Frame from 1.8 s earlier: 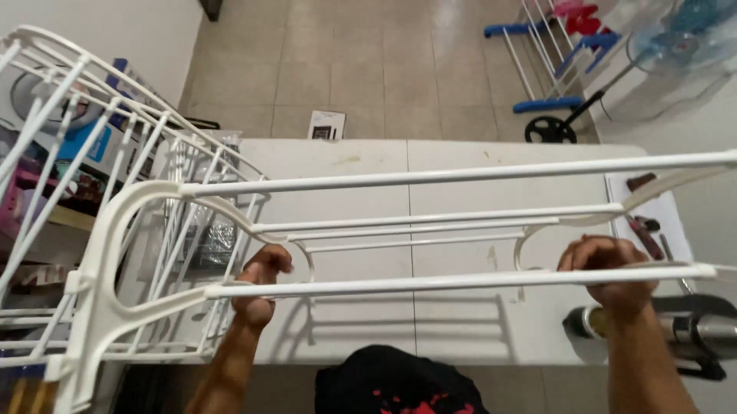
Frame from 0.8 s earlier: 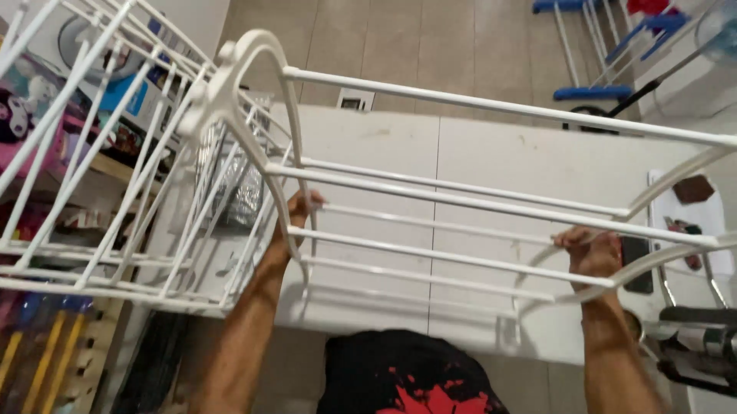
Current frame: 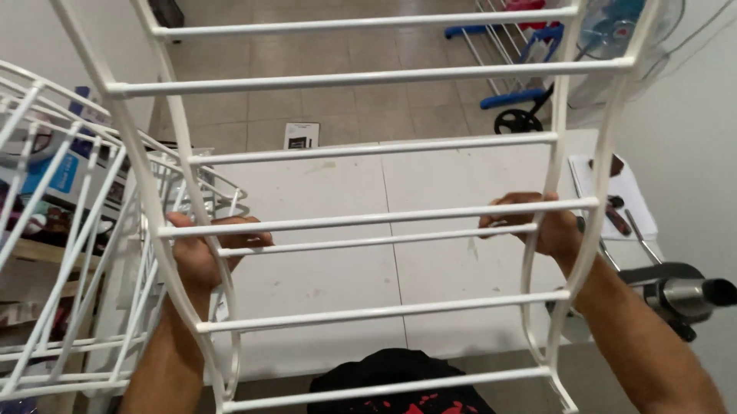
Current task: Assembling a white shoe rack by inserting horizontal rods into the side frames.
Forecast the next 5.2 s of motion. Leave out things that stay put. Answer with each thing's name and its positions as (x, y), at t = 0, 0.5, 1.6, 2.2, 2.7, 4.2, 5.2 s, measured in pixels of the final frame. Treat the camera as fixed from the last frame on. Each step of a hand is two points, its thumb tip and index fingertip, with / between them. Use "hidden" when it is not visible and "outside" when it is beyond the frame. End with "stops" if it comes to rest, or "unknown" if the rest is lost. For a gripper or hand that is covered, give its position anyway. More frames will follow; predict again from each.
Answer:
white shoe rack section with rods: (380, 195) (385, 214) (386, 221) (399, 244) (400, 199) (389, 230) (395, 227)
left hand: (171, 213)/(260, 234) (176, 235)/(259, 257) (252, 310)/(261, 340) (242, 316)/(258, 330) (244, 288)/(245, 277) (198, 292)/(260, 318) (265, 353)/(270, 357)
right hand: (558, 194)/(497, 221) (547, 220)/(512, 241) (516, 288)/(512, 311) (545, 288)/(547, 315) (527, 270)/(525, 277) (559, 282)/(547, 302) (530, 318)/(532, 306)

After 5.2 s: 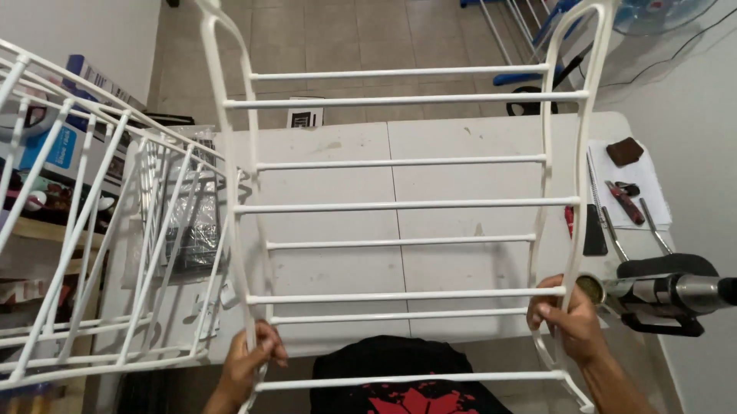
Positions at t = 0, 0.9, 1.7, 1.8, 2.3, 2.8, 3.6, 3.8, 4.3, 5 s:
white shoe rack section with rods: (403, 219) (400, 192) (388, 198) (388, 207) (393, 238) (417, 315) (408, 314) (405, 317) (395, 246) (391, 227)
left hand: (269, 345)/(274, 348) (261, 335)/(266, 306) (204, 273)/(224, 281) (197, 271)/(207, 292) (218, 279)/(238, 284) (169, 361)/(196, 354) (210, 344)/(240, 349) (214, 339)/(236, 351) (258, 318)/(268, 323) (292, 317)/(298, 310)
right hand: (541, 315)/(543, 303) (566, 303)/(515, 291) (655, 258)/(607, 220) (654, 268)/(628, 217) (603, 256)/(589, 265) (680, 330)/(645, 251) (636, 307)/(617, 288) (636, 313)/(613, 323) (557, 292)/(544, 297) (488, 300)/(494, 293)

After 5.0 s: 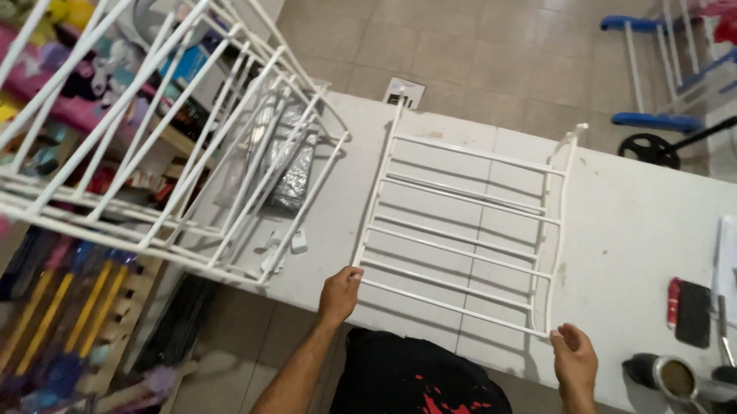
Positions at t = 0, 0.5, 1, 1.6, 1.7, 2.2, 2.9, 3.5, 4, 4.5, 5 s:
bunch of small white plastic hooks: (272, 255) (272, 255) (272, 255) (272, 255) (272, 255) (271, 258) (298, 258) (301, 265) (372, 282) (495, 316) (565, 298)
left hand: (356, 276)/(363, 272) (384, 288)/(390, 288) (361, 281)/(368, 280) (334, 267)/(338, 263) (307, 272)/(312, 271) (298, 258)/(279, 252) (315, 261)/(285, 254) (307, 275)/(298, 271) (366, 312)/(381, 306) (485, 336)/(476, 344) (562, 305)/(564, 328)
right hand: (556, 331)/(563, 327) (482, 334)/(486, 316) (453, 344)/(454, 335) (470, 346)/(468, 339) (472, 336)/(469, 330) (465, 343)/(462, 338) (420, 334)/(419, 325) (419, 347)/(420, 340) (394, 319)/(407, 283) (487, 335)/(503, 307) (576, 283)/(570, 269)

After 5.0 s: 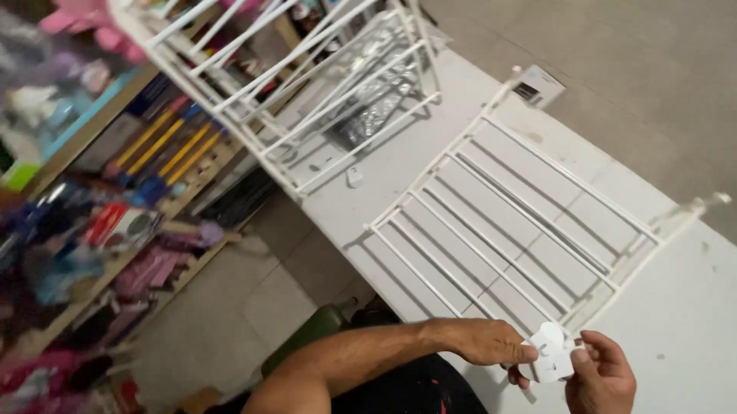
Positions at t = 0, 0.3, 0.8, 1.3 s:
bunch of small white plastic hooks: (549, 353) (519, 323) (440, 289) (354, 213)
left hand: (537, 355)/(532, 380) (505, 342)/(503, 365) (446, 299)/(456, 305) (349, 221)/(355, 218)
right hand: (583, 353)/(586, 337) (547, 293)/(546, 282) (465, 282)/(472, 261) (433, 292)/(438, 283)

